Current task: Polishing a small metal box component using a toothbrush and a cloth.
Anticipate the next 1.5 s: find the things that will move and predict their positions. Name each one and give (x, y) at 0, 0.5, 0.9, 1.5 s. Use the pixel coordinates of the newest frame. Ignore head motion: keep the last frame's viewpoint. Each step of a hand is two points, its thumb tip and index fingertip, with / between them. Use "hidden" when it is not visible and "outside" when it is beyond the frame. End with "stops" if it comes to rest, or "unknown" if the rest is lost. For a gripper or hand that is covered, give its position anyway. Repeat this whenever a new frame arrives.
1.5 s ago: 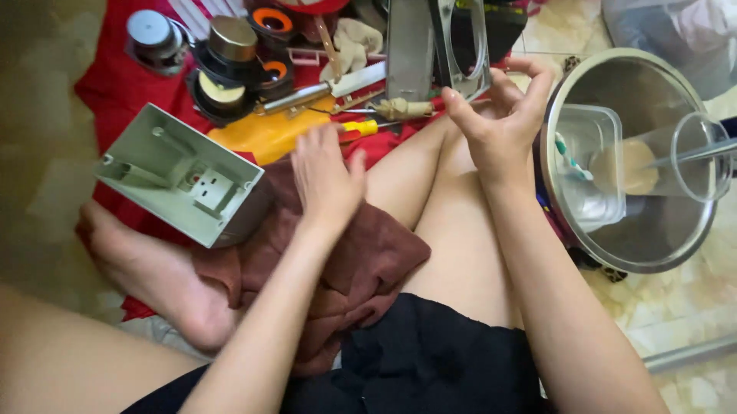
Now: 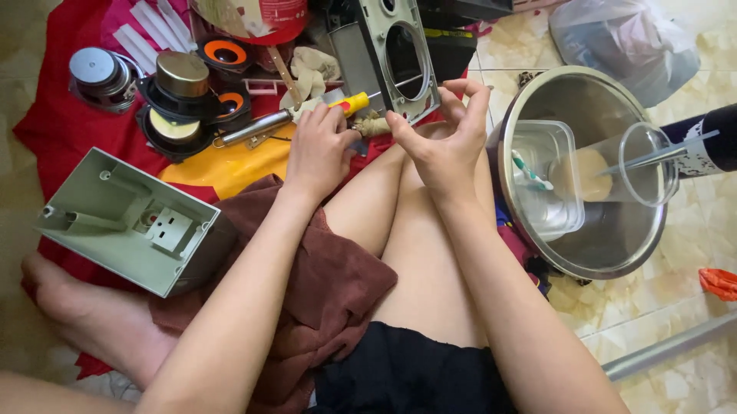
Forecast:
gray speaker front panel: (398, 52) (392, 53) (369, 63) (291, 153)
yellow-handled screwdriver: (355, 102) (355, 102) (338, 107) (338, 107)
small beige sandpaper scrap: hidden hidden (305, 111) (207, 253)
left hand: (346, 146)/(355, 139) (365, 137)/(353, 141) (283, 104)/(280, 104) (175, 223)/(184, 214)
right hand: (392, 118)/(443, 88) (383, 117)/(447, 82) (377, 127)/(423, 79) (180, 283)/(131, 236)

